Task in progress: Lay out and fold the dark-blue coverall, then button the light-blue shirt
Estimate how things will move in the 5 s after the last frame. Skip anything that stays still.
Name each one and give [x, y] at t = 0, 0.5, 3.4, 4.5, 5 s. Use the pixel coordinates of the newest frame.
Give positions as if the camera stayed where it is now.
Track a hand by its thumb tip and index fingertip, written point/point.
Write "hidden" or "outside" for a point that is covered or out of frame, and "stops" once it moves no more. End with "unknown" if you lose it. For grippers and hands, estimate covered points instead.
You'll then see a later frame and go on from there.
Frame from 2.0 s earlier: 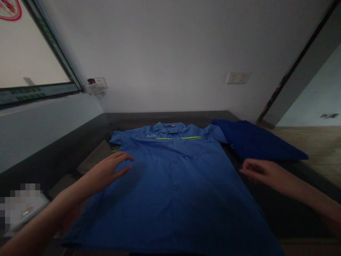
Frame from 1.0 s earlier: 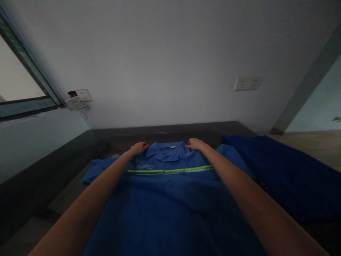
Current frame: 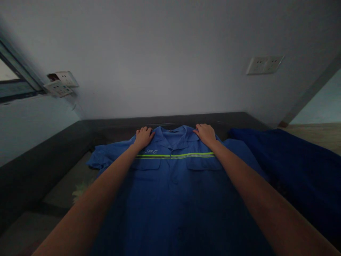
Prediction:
light-blue shirt with reflective stripe: [175, 191] [175, 188] [177, 203] [175, 209] [183, 226]
left hand: [154, 133]/[152, 131] [164, 139]/[163, 131] unknown
right hand: [194, 131]/[197, 130] [183, 135]/[183, 132] [119, 184]/[121, 171] [175, 160]/[178, 151] [175, 158]/[176, 149]

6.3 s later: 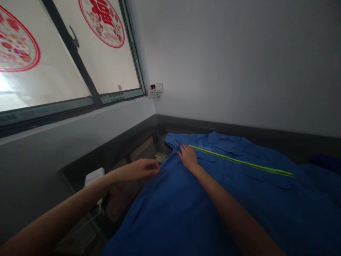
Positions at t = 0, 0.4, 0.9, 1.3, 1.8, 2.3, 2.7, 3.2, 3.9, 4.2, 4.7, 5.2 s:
light-blue shirt with reflective stripe: [223, 196] [225, 192] [224, 193] [225, 191] [223, 191] [224, 192] [225, 191] [226, 193] [226, 193] [226, 190] stops
left hand: [158, 170]/[157, 170] [177, 141]/[175, 139] [163, 144]/[164, 142] unknown
right hand: [178, 152]/[180, 146] [175, 156]/[175, 149] [180, 151]/[181, 148] [188, 149]/[192, 145] [200, 144]/[203, 139] [198, 146]/[196, 143] [196, 148]/[196, 140] [206, 142]/[205, 139] [192, 141]/[193, 136] [186, 141]/[188, 136] [185, 139]/[188, 135] [183, 143]/[184, 139]

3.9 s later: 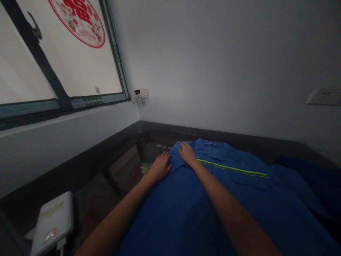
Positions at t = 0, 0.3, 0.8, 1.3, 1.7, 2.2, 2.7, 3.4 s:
light-blue shirt with reflective stripe: [215, 202] [214, 198] [214, 197] [212, 197] stops
right hand: [179, 149]/[180, 144] [173, 149]/[175, 144] [172, 147]/[175, 142] [171, 151]/[171, 147] [169, 148]/[174, 143] [174, 143]/[175, 139] [171, 150]/[173, 145] [178, 143]/[177, 141]

